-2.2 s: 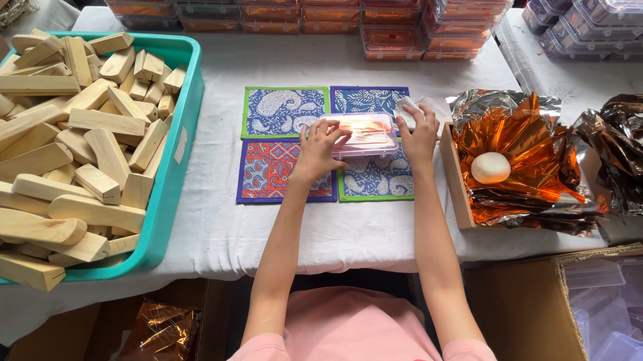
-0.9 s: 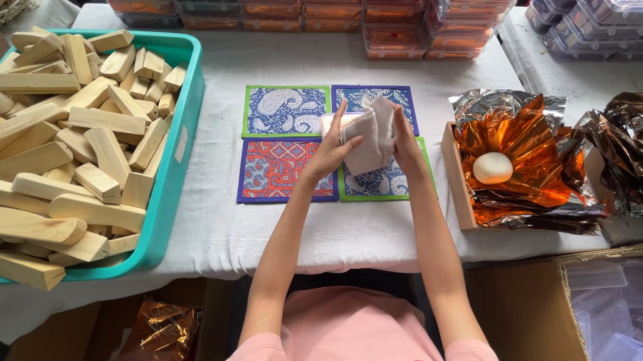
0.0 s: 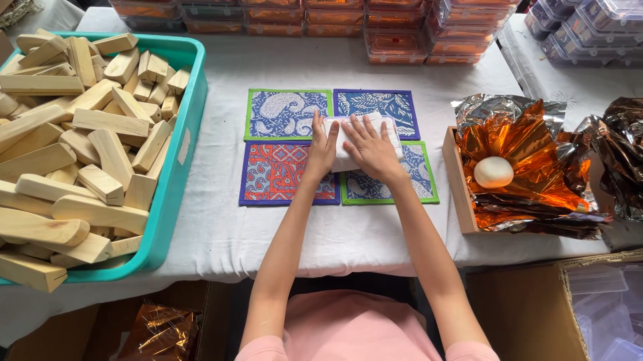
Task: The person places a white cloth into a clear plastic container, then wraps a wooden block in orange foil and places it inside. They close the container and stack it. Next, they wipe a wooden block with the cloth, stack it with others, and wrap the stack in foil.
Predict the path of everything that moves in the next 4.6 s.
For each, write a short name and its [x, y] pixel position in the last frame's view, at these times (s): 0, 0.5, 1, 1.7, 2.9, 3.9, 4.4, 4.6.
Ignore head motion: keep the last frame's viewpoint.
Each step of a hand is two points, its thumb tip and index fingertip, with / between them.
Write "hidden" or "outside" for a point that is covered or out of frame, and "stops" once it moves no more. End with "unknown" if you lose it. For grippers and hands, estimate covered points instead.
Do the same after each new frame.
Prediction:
clear plastic container with orange foil inside: [360, 138] [366, 139] [369, 140] [370, 140] [356, 124] [349, 107] [377, 128] [374, 126]
white cloth: [366, 141] [380, 140] [356, 147] [356, 143] [393, 122] [379, 133] [421, 112] [417, 113]
left hand: [336, 123]/[314, 109] [336, 129]/[327, 116] [329, 129]/[324, 118] [331, 128]/[326, 118] [337, 117]/[330, 112] [338, 122]/[322, 112] [345, 121]/[353, 115] [343, 120]/[350, 115]
right hand: [343, 144]/[341, 122] [364, 142]/[374, 120] [345, 153]/[348, 129] [344, 147]/[349, 123] [397, 122]/[392, 111] [384, 125]/[373, 121] [430, 115]/[415, 111] [424, 116]/[416, 110]

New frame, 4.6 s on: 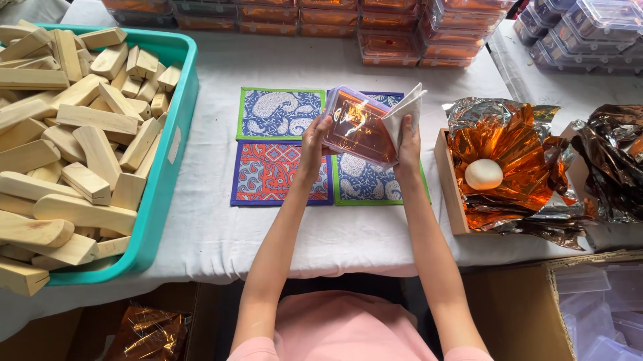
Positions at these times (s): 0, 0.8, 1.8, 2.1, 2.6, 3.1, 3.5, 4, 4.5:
clear plastic container with orange foil inside: [361, 126] [334, 106] [362, 114] [352, 110] [356, 119] [361, 107] [343, 117] [349, 111] [342, 102]
white cloth: [403, 114] [420, 106] [415, 127] stops
left hand: [330, 121]/[337, 115] [301, 113]/[307, 105] [324, 116]/[326, 105] [349, 128]/[322, 114] [330, 119]/[323, 117] [333, 125]/[319, 114] [308, 117]/[301, 114] [305, 114]/[311, 113] [299, 115]/[310, 121]
right hand: [410, 117]/[402, 110] [407, 119]/[417, 112] [391, 121]/[392, 111] [375, 128]/[381, 119] [377, 130]/[382, 115] [382, 125]/[383, 114] [352, 148]/[373, 111] [352, 142]/[349, 126] [350, 134]/[344, 117]

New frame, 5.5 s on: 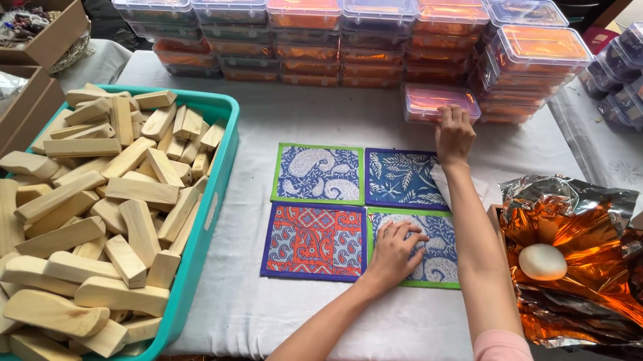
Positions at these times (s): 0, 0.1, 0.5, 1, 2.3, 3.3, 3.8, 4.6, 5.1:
white cloth: [459, 188] [459, 188] [459, 188] [459, 188] [458, 185] [385, 220] [388, 214] [371, 213] [373, 213]
left hand: [422, 250]/[424, 238] [422, 249]/[424, 237] [428, 250]/[423, 240] [427, 250]/[422, 243] [429, 261]/[421, 254] [366, 220]/[354, 202] [386, 225]/[373, 202] outside [34, 212]/outside
right hand: [436, 125]/[439, 107] [435, 125]/[439, 107] [439, 106]/[440, 99] [436, 108]/[441, 97] [429, 160]/[438, 151] [399, 225]/[410, 209] [365, 248]/[365, 218] stops

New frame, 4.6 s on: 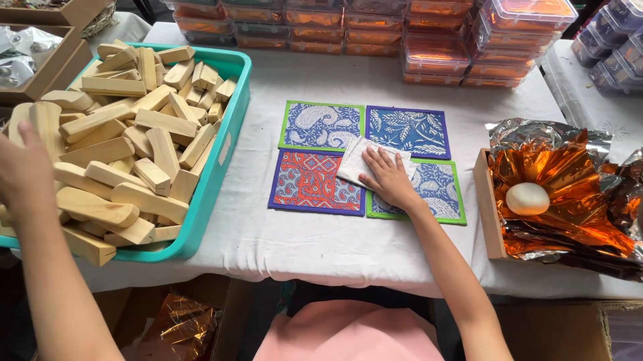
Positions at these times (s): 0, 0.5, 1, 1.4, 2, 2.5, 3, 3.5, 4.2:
white cloth: [372, 164] [372, 164] [374, 165] [376, 163] [420, 131] [444, 133] [444, 131] [410, 145] [403, 163]
pale wooden block: [47, 130] [49, 125] [47, 125] [134, 50] [386, 127] [388, 161] [394, 163] [391, 157] [403, 142]
pale wooden block: [21, 124] [26, 122] [22, 123] [116, 35] [379, 112] [383, 149] stops
left hand: [27, 139]/[14, 143] [74, 133]/[32, 135] [66, 148]/[38, 144] [126, 82]/[93, 36] [378, 147]/[367, 106] [382, 156]/[373, 140] [389, 176]/[387, 156] [402, 162]/[391, 144] [412, 175]/[393, 134]
right hand: [360, 178]/[365, 152] [361, 178]/[365, 152] [361, 179]/[366, 153] [358, 184]/[364, 156] [450, 131]/[432, 122] [475, 132]/[461, 120] [476, 131]/[462, 119] [433, 133]/[433, 116] [415, 137]/[399, 135]

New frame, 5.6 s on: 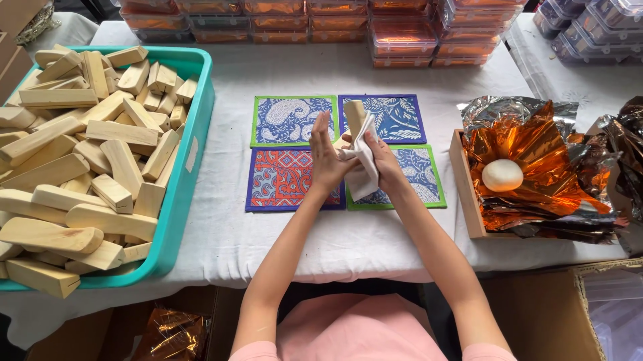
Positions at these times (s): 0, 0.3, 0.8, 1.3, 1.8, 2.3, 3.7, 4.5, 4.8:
white cloth: [362, 158] [379, 150] [375, 150] [378, 151] [383, 145] [372, 148] [388, 147] [368, 153] [367, 145]
pale wooden block: [357, 124] [357, 133] [373, 129] [351, 140] [378, 159] [349, 136] [363, 139] [358, 120] [352, 133]
left hand: [369, 158]/[327, 112] [357, 147]/[342, 121] [380, 165]/[345, 124] [360, 152]/[340, 117] [386, 177]/[371, 133] [353, 148]/[342, 119] [365, 149]/[351, 120] [364, 155]/[335, 115] [344, 153]/[335, 126]
right hand: [371, 130]/[353, 131] [382, 125]/[374, 129] [385, 123]/[371, 119] [380, 126]/[373, 127] [395, 121]/[378, 121] [373, 130]/[365, 136] [385, 124]/[379, 129] [369, 134]/[363, 129] [370, 137]/[369, 121]

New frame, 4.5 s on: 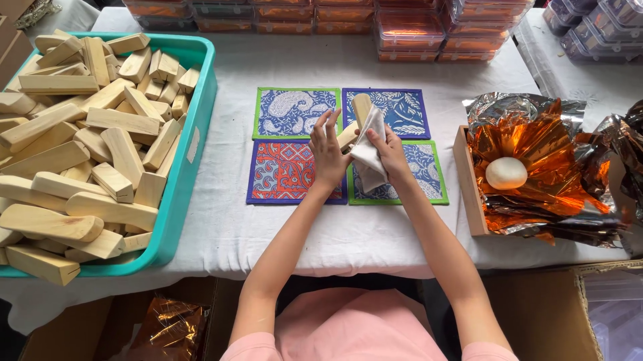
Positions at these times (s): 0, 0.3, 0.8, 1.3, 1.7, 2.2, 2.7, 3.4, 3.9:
white cloth: [370, 149] [369, 141] [389, 134] [396, 131] [367, 148] [390, 135] [397, 133] [369, 143] [393, 135]
pale wooden block: [364, 114] [358, 128] [348, 143] stops
pale wooden block: [346, 136] [343, 138] [335, 117] [391, 145] [349, 117] [366, 151] [391, 157] [354, 122] [367, 131]
left hand: [365, 151]/[338, 109] [345, 148]/[337, 121] [341, 128]/[324, 110] [395, 177]/[391, 141] [366, 145]/[331, 115] [375, 161]/[363, 148] [396, 180]/[380, 132] [370, 162]/[342, 108] [365, 145]/[355, 113]
right hand: [371, 129]/[365, 125] [372, 133]/[371, 117] [417, 113]/[402, 94] [408, 117]/[394, 111] [366, 131]/[364, 117] [395, 117]/[391, 116] [421, 114]/[397, 111] [368, 132]/[364, 132] [392, 123]/[386, 130]

